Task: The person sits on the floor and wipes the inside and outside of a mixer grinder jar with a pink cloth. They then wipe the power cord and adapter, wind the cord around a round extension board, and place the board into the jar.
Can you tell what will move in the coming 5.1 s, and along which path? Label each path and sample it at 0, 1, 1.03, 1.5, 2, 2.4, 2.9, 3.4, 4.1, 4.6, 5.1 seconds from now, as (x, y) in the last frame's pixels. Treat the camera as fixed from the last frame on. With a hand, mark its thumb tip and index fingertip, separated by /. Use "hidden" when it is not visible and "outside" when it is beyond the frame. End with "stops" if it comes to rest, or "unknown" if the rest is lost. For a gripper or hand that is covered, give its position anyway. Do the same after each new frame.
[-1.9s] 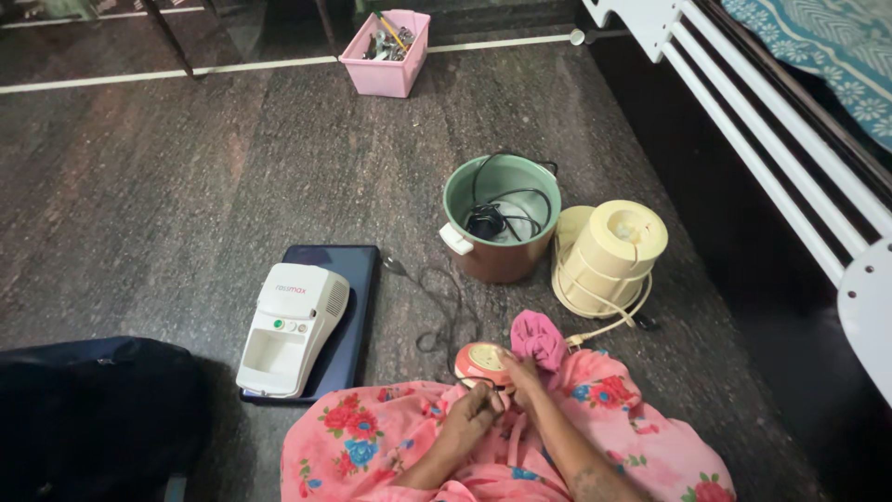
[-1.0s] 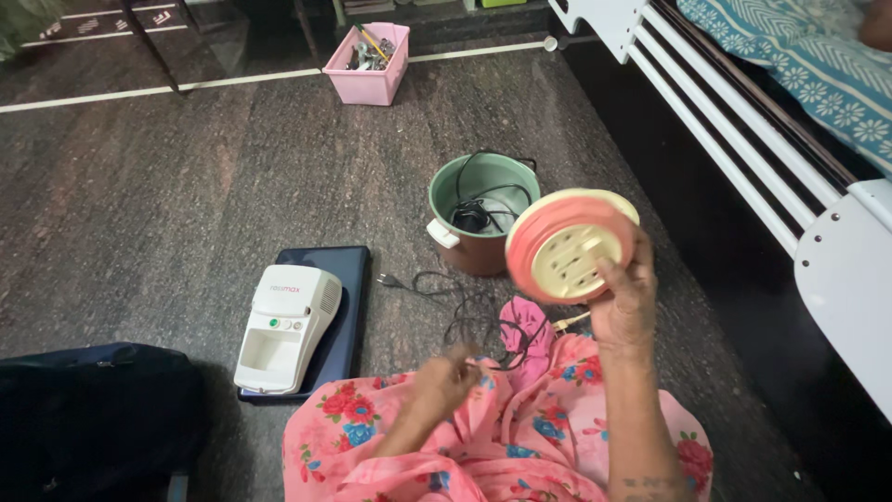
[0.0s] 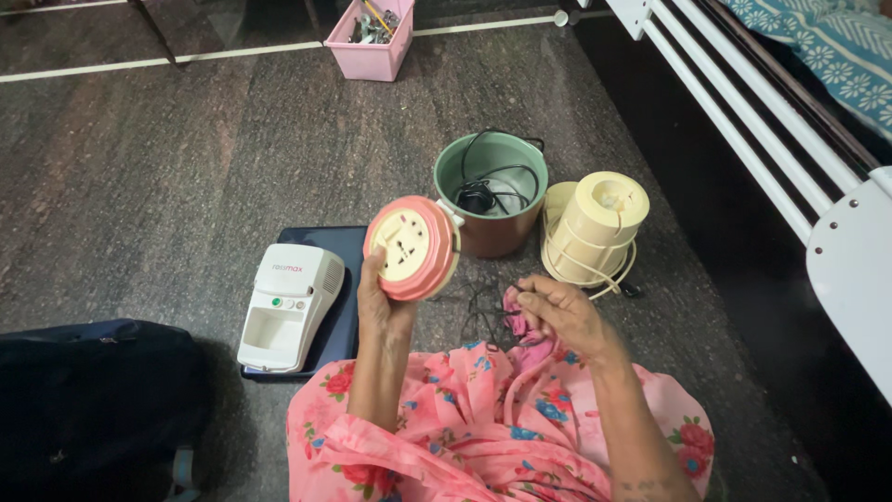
round pink extension board with black cord: (411, 248) (366, 239) (363, 240) (357, 245) (319, 248) (314, 248) (447, 254) (361, 237) (508, 365) (411, 243) (418, 232)
left hand: (381, 249)/(392, 231) (333, 244)/(336, 226) (332, 245)/(335, 227) (326, 250)/(325, 229) (290, 257)/(290, 235) (285, 259)/(283, 231) (405, 253)/(401, 232) (350, 245)/(329, 238) (487, 365)/(503, 313) (378, 242)/(383, 216) (392, 246)/(390, 217)
right hand: (523, 299)/(513, 305) (570, 271)/(574, 263) (580, 267)/(585, 256) (683, 245)/(696, 246) (787, 261)/(793, 261) (733, 281)/(749, 270) (517, 313)/(514, 262) (516, 322)/(513, 308) (536, 307)/(532, 303) (506, 296)/(501, 306) (560, 278)/(560, 257)

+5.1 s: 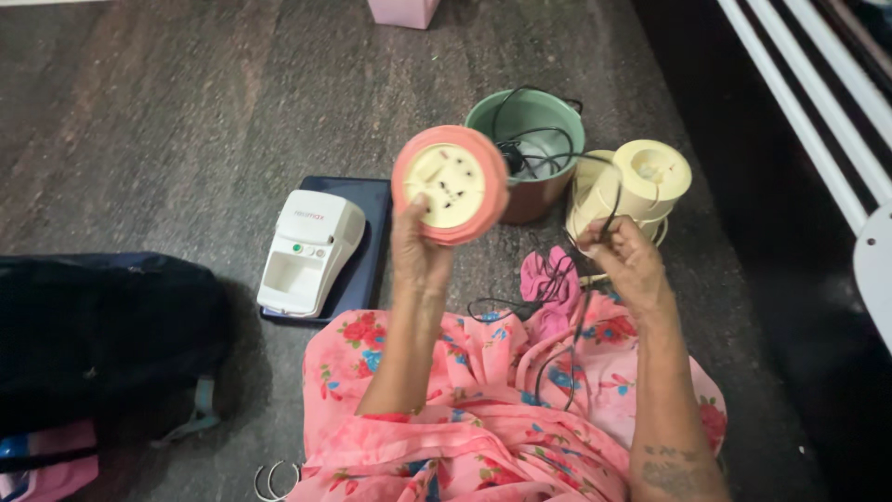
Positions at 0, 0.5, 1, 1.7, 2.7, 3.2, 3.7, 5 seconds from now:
round pink extension board with black cord: (450, 184) (496, 196) (528, 243) (488, 200) (489, 246) (419, 207) (420, 213) (336, 211)
left hand: (423, 196)/(422, 167) (463, 208)/(456, 186) (504, 252)/(501, 220) (496, 228)/(463, 198) (468, 243)/(466, 216) (398, 208)/(390, 195) (411, 219)/(386, 193) (337, 210)/(309, 206)
right hand: (591, 245)/(593, 224) (597, 239)/(605, 203) (574, 247)/(566, 218) (496, 296)/(495, 284) (587, 246)/(583, 239) (625, 231)/(611, 213) (779, 227)/(776, 210) outside

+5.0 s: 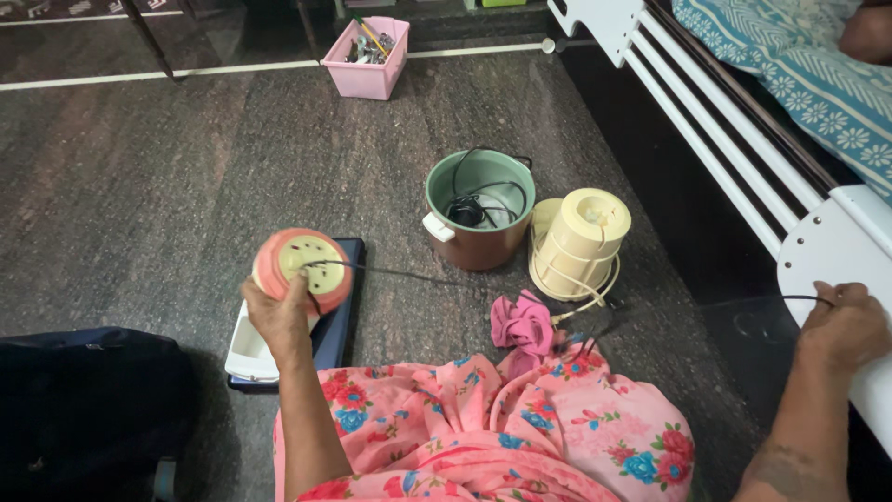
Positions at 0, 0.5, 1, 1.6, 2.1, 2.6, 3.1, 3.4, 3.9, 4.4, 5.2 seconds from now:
round pink extension board with black cord: (302, 272) (457, 298) (500, 336) (431, 259) (495, 320) (487, 349) (478, 283) (485, 288) (468, 298) (454, 298) (455, 324)
left hand: (303, 270)/(275, 268) (441, 289)/(430, 262) (476, 326)/(486, 290) (426, 267)/(396, 248) (473, 316)/(474, 270) (461, 322)/(493, 299) (450, 282)/(448, 259) (454, 289)/(450, 267) (432, 287)/(451, 273) (419, 291)/(442, 273) (418, 318)/(440, 282)
right hand: (817, 291)/(837, 295) (565, 300)/(567, 257) (551, 279)/(548, 281) (481, 359)/(491, 353) (520, 309)/(524, 300) (527, 296)/(519, 296) (525, 305)/(500, 275) (511, 313)/(501, 281) (522, 326)/(512, 309) (516, 327)/(510, 311) (571, 288)/(575, 283)

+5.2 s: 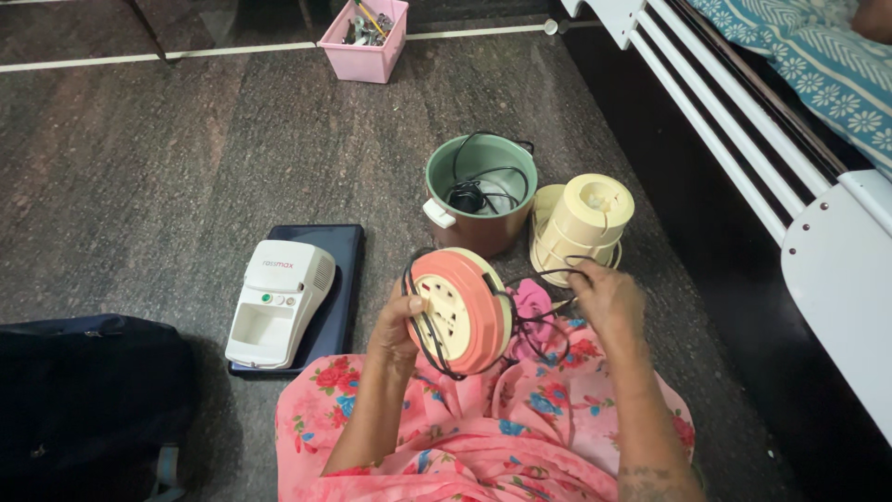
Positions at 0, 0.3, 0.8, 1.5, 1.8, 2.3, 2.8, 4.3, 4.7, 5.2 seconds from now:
round pink extension board with black cord: (459, 311) (426, 294) (282, 265) (167, 280) (132, 287) (350, 253) (417, 254) (500, 320) (424, 286) (405, 305)
left hand: (421, 305)/(444, 268) (388, 293)/(407, 260) (246, 281)/(251, 245) (142, 311)/(135, 266) (112, 328)/(101, 276) (313, 268)/(315, 238) (386, 266)/(383, 233) (505, 334)/(478, 294) (432, 286)/(396, 262) (405, 314)/(383, 283)
right hand: (575, 275)/(579, 270) (650, 268)/(646, 260) (770, 310)/(756, 304) (783, 354)/(790, 371) (796, 405)/(814, 420) (634, 294)/(641, 273) (484, 331)/(482, 340) (542, 322)/(544, 317) (605, 291)/(593, 294) (852, 241)/(832, 254)

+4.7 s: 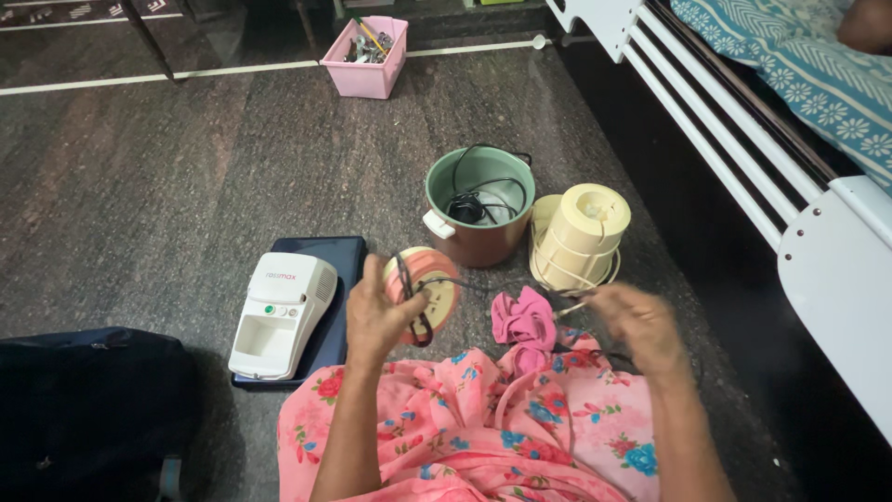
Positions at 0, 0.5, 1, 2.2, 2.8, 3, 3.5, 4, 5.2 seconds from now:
round pink extension board with black cord: (421, 294) (403, 314) (381, 284) (454, 292) (461, 317) (510, 388) (426, 279) (452, 328) (405, 282)
left hand: (429, 294)/(393, 271) (403, 322)/(381, 292) (337, 288)/(362, 251) (430, 297)/(417, 265) (453, 336)/(443, 286) (483, 389)/(497, 334) (406, 284)/(386, 266) (446, 336)/(436, 299) (390, 283)/(373, 271)
right hand: (599, 298)/(588, 301) (837, 246)/(819, 258) (565, 332)/(559, 323) (493, 341)/(489, 349) (544, 359)/(543, 338) (544, 311)/(545, 316) (491, 378)/(499, 388) (535, 357)/(516, 342) (491, 408)/(491, 391)

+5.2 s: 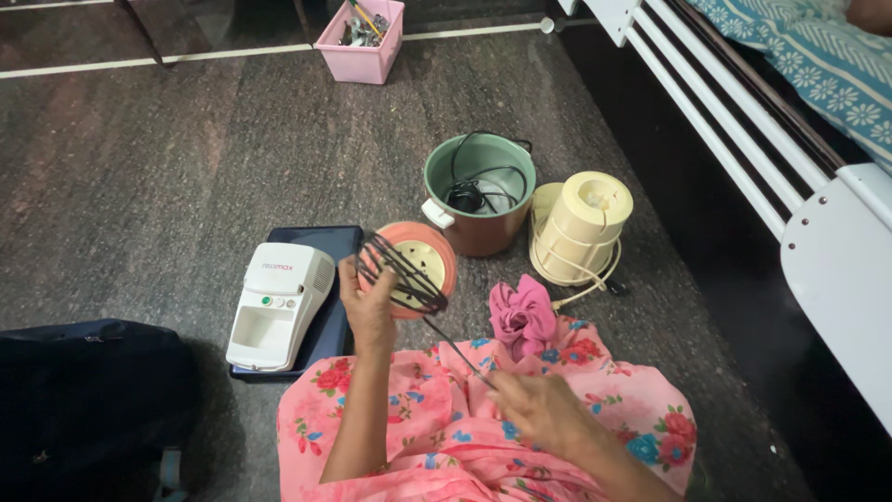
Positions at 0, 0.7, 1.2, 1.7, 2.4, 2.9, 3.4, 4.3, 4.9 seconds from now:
round pink extension board with black cord: (408, 269) (496, 328) (479, 296) (471, 304) (422, 291) (413, 298) (431, 286) (424, 291) (440, 286)
pink cloth: (523, 314) (523, 314) (523, 314) (523, 314) (523, 314) (508, 274) (408, 202) (382, 249) (370, 240)
left hand: (393, 271)/(375, 259) (462, 313)/(475, 278) (452, 291)/(451, 275) (450, 290)/(460, 283) (392, 281)/(402, 274) (389, 291)/(390, 278) (421, 269)/(418, 261) (410, 278)/(405, 272) (413, 274)/(423, 272)
right hand: (496, 395)/(496, 378) (519, 295)/(507, 277) (503, 301)/(499, 280) (508, 293)/(505, 289) (643, 309)/(640, 302) (509, 298)/(519, 283) (477, 274)/(471, 252) (465, 271)/(467, 260) (440, 295)/(446, 269)

